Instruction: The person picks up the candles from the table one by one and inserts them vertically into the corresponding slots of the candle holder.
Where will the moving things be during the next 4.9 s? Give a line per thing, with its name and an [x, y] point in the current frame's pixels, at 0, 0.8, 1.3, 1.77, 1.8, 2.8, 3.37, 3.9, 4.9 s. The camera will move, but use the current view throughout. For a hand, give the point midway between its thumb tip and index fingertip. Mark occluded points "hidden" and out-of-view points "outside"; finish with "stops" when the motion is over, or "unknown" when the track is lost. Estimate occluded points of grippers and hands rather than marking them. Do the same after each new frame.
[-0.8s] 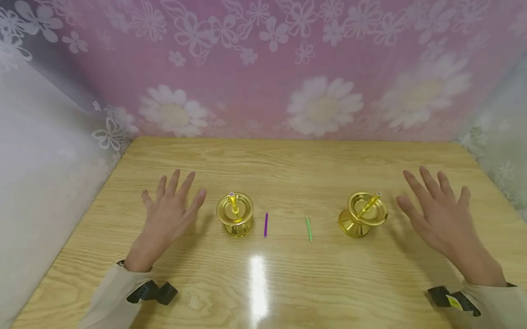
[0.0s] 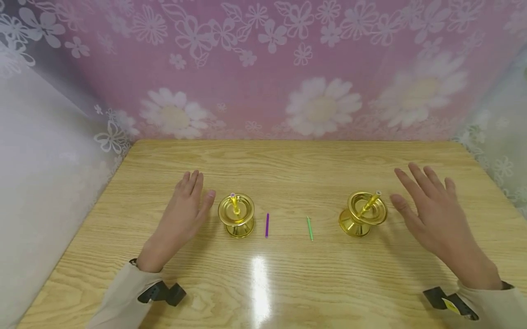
right hand: [398, 182] [390, 180] [384, 178] [374, 175] [373, 175] [328, 185] [298, 199] [286, 210] [274, 216]

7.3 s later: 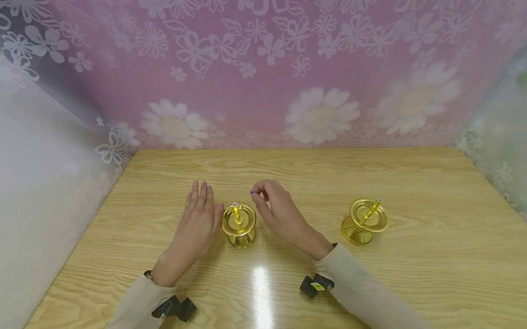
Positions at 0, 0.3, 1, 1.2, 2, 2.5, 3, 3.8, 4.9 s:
purple candle: [253, 193] [250, 193] [236, 194] [235, 195] stops
right hand: [259, 195] [253, 188] [240, 186] [239, 187] [237, 190] [236, 192] stops

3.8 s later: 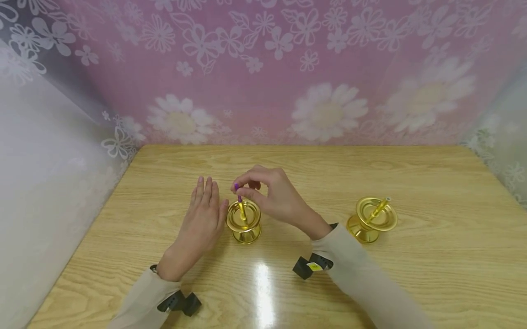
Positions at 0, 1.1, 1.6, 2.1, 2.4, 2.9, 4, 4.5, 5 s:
right hand: [241, 191] [243, 191] [254, 190] [279, 185] [294, 182] [329, 174] [379, 167] [386, 169] [384, 177]

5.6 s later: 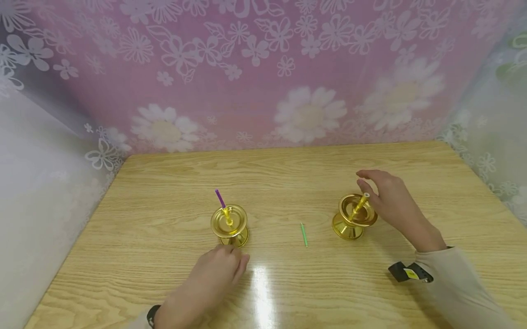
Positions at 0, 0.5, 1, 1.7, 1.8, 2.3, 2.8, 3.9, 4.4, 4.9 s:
green candle: [304, 235] [304, 235] [304, 235] [304, 235] [304, 235] [304, 235] hidden hidden hidden [331, 210]
left hand: [248, 263] [275, 251] [295, 241] [298, 233] [297, 232] [302, 226] [306, 229] [321, 236] [326, 230] [330, 217]

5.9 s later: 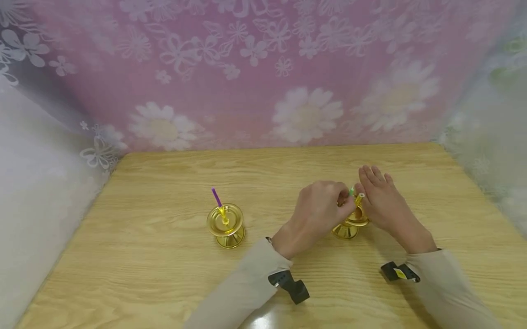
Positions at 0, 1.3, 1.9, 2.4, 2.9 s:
green candle: [352, 193] [367, 181] stops
left hand: [350, 201] [373, 182] [374, 187] [373, 188] [369, 193]

